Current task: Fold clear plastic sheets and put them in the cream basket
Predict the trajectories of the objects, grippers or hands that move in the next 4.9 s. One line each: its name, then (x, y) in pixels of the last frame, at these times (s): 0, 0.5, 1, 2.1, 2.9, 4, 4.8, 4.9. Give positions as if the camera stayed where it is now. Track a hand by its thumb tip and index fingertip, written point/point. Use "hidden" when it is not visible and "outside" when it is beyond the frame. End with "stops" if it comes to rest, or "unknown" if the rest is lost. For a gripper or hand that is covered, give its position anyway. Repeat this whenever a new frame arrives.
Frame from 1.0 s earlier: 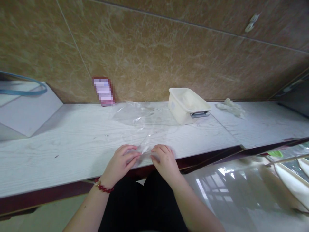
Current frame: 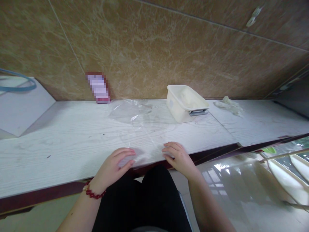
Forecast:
clear plastic sheet: (144, 140) (145, 141) (144, 142) (140, 146) (136, 140) (122, 128) (111, 140) (111, 142)
left hand: (132, 160)/(135, 154) (141, 171)/(145, 178) (145, 157)/(148, 157) (150, 162)/(147, 158) (129, 155)/(128, 157) (93, 128)/(90, 126) (90, 145)/(87, 144) (89, 148)/(87, 147)
right hand: (166, 155)/(162, 153) (146, 160)/(144, 159) (144, 163)/(142, 163) (122, 145)/(124, 135) (123, 126)/(120, 125) (123, 107)/(123, 107) (130, 134)/(128, 134) (131, 140)/(129, 140)

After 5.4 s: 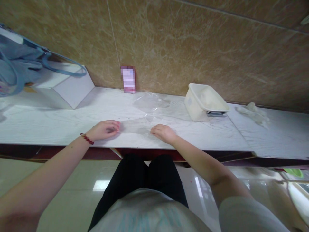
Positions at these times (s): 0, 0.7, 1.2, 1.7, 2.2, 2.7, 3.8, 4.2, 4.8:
left hand: (118, 134)/(118, 132) (112, 134)/(118, 132) (109, 129)/(112, 127) (123, 136)/(121, 130) (120, 132)/(121, 132) (114, 137)/(114, 133) (125, 130)/(125, 128) (115, 131)/(115, 132) (113, 136)/(115, 135)
right hand: (153, 134)/(150, 133) (152, 135)/(148, 134) (150, 135)/(148, 134) (147, 125)/(145, 125) (148, 127)/(146, 127) (147, 136)/(144, 136) (141, 123)/(140, 122) (146, 130)/(143, 130) (146, 132)/(144, 132)

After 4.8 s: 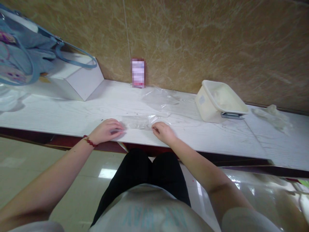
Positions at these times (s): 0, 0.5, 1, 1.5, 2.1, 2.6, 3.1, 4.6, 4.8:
clear plastic sheet: (138, 122) (138, 122) (139, 122) (139, 122) (146, 123) (147, 124) (148, 124) stops
left hand: (121, 131)/(123, 130) (120, 123)/(124, 118) (121, 123)/(125, 119) (126, 126)/(126, 115) (139, 126)/(141, 118) stops
right hand: (154, 129)/(151, 129) (156, 128)/(154, 127) (155, 129)/(153, 128) (156, 129)/(153, 128) (160, 130)/(156, 128) (154, 118)/(155, 119) (164, 121)/(165, 121) (168, 115)/(169, 115) (170, 115)/(171, 115)

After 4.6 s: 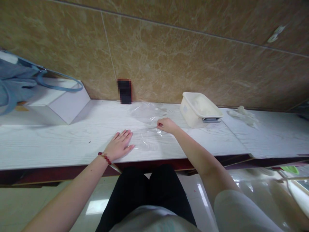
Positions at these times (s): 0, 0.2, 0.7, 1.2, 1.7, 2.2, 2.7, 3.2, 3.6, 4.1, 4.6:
right hand: (158, 127)/(158, 126) (159, 126)/(161, 126) (163, 124)/(164, 124) (163, 123)/(165, 124) (163, 122)/(165, 123) (163, 122)/(165, 123) (163, 122)/(165, 122) (156, 123)/(155, 122) (132, 143)/(134, 132) (142, 138)/(147, 127) (159, 136)/(159, 130)

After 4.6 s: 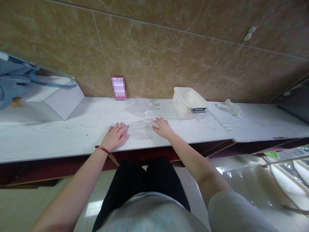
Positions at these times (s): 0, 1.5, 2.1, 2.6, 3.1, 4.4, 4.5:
left hand: (127, 135)/(126, 126) (137, 129)/(137, 129) (140, 128)/(139, 126) (122, 138)/(123, 135) (132, 144)/(130, 135) (140, 132)/(142, 125) (141, 132)/(143, 125)
right hand: (153, 127)/(153, 122) (152, 121)/(149, 120) (142, 124)/(142, 119) (144, 126)/(143, 121) (144, 126)/(142, 122) (157, 122)/(156, 119) (155, 120)/(155, 118)

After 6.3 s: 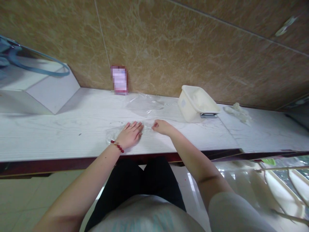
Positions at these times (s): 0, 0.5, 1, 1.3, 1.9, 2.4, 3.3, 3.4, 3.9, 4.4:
left hand: (140, 133)/(143, 126) (141, 133)/(143, 126) (140, 134)/(144, 127) (139, 132)/(142, 127) (143, 127)/(139, 117) (137, 125)/(138, 118) (136, 125)/(138, 124) (136, 126)/(138, 126) (136, 130)/(136, 128) (137, 131)/(137, 127)
right hand: (152, 129)/(153, 128) (156, 130)/(149, 121) (155, 128)/(153, 128) (151, 123)/(149, 123) (140, 124)/(138, 124) (156, 120)/(154, 116) (155, 120)/(154, 120) (155, 120)/(154, 120) (154, 120)/(153, 119) (153, 118)/(153, 117)

